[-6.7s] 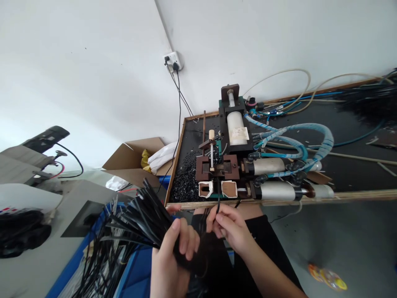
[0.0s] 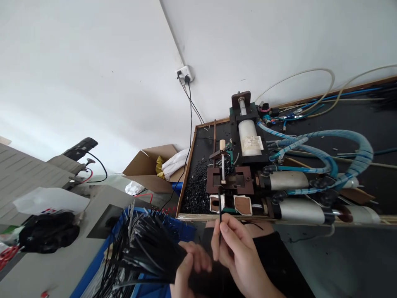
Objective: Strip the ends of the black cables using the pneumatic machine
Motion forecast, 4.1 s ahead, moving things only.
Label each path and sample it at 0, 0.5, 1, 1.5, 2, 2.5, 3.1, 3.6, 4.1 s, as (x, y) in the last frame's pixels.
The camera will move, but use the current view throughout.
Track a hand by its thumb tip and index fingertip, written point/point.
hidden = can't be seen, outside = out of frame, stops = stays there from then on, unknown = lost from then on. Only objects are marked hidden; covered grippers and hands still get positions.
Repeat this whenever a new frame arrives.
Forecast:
bundle of black cables: (158, 252) (156, 249) (154, 249) (153, 252) (153, 252) (155, 256) (166, 267) (175, 257) (171, 244)
single black cable: (220, 214) (230, 211) (226, 213) (223, 214) (224, 214) (224, 215) hidden hidden hidden
single black cable: hidden hidden hidden hidden hidden hidden (196, 241) (206, 237) (224, 221)
left hand: (192, 253)/(192, 256) (188, 258)/(192, 255) (190, 258)/(191, 255) (187, 261)/(190, 259) (189, 261)/(191, 260) (190, 256)/(193, 258) (206, 276)/(207, 280) (212, 268)/(220, 290) (207, 246)/(205, 246)
right hand: (219, 219)/(216, 237) (229, 216)/(224, 227) (226, 219)/(222, 228) (222, 220)/(219, 228) (223, 219)/(221, 227) (223, 220)/(220, 225) (201, 243)/(208, 254) (207, 240)/(206, 247) (218, 235)/(213, 248)

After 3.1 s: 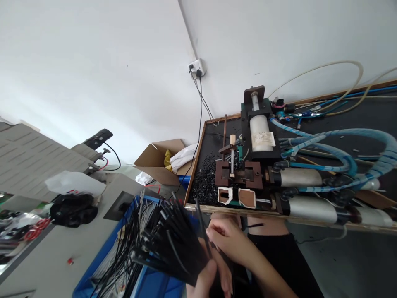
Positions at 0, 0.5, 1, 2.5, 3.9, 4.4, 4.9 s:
bundle of black cables: (176, 247) (183, 239) (180, 228) (177, 235) (184, 239) (179, 237) (172, 234)
single black cable: (203, 228) (212, 226) (230, 212) (230, 206) hidden hidden hidden
single black cable: hidden hidden hidden hidden (222, 224) (224, 226) (230, 220)
left hand: (211, 259)/(212, 263) (218, 252)/(223, 273) (213, 232)/(211, 233) (213, 240)/(211, 255) (222, 244)/(224, 267) unknown
right hand: (207, 231)/(213, 242) (213, 228)/(211, 234) (225, 223)/(218, 235) (231, 209)/(232, 221) (226, 225)/(228, 241) (229, 234)/(219, 243) (234, 220)/(225, 231)

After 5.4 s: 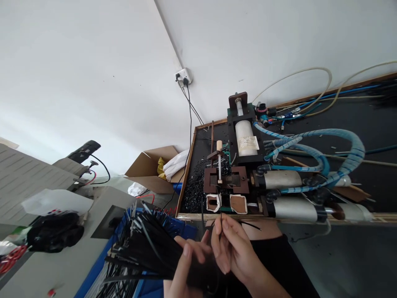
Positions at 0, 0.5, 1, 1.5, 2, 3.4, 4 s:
bundle of black cables: (155, 250) (156, 249) (159, 249) (161, 248) (160, 253) outside outside
left hand: (189, 242)/(191, 258) (191, 241)/(191, 261) (198, 242)/(197, 262) (198, 241)/(197, 260) (199, 246)/(200, 267) (153, 284)/outside outside
right hand: (222, 218)/(218, 233) (222, 217)/(220, 230) (221, 215)/(219, 226) (221, 216)/(219, 225) (220, 222)/(215, 238) outside outside

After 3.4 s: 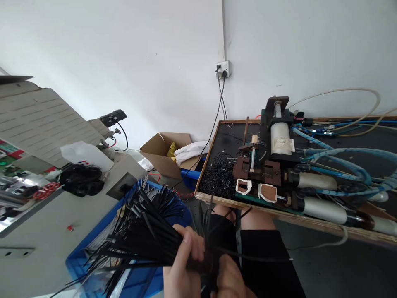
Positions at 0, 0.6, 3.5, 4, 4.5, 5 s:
bundle of black cables: (155, 238) (138, 293) hidden (238, 242) (232, 229) (225, 217)
left hand: (189, 230)/(188, 245) (185, 283)/outside unknown
right hand: (208, 274)/(217, 282) (199, 270)/(188, 271) unknown

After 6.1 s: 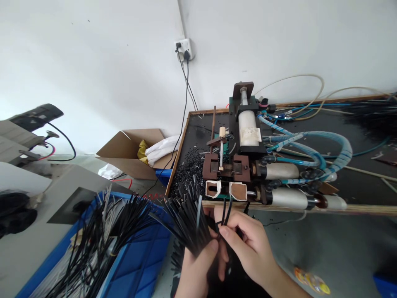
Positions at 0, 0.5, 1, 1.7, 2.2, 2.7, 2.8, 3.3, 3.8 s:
bundle of black cables: (189, 225) (173, 228) (185, 231) (177, 241) (170, 250) (155, 247) (158, 241) (144, 240) (153, 234)
single black cable: (226, 218) (226, 227) (228, 249) hidden hidden hidden hidden hidden hidden
single black cable: hidden hidden hidden hidden hidden (206, 250) (209, 248) (224, 202) (220, 200)
left hand: (216, 237)/(218, 240) (202, 235)/(204, 242) (215, 240)/(215, 241) unknown
right hand: (223, 226)/(228, 246) (222, 236)/(216, 256) (226, 262)/(220, 266) (271, 254)/(245, 219) (221, 242)/(213, 248) (225, 268)/(218, 270) (224, 271)/(220, 278) (224, 214)/(217, 225) (221, 208)/(217, 219)

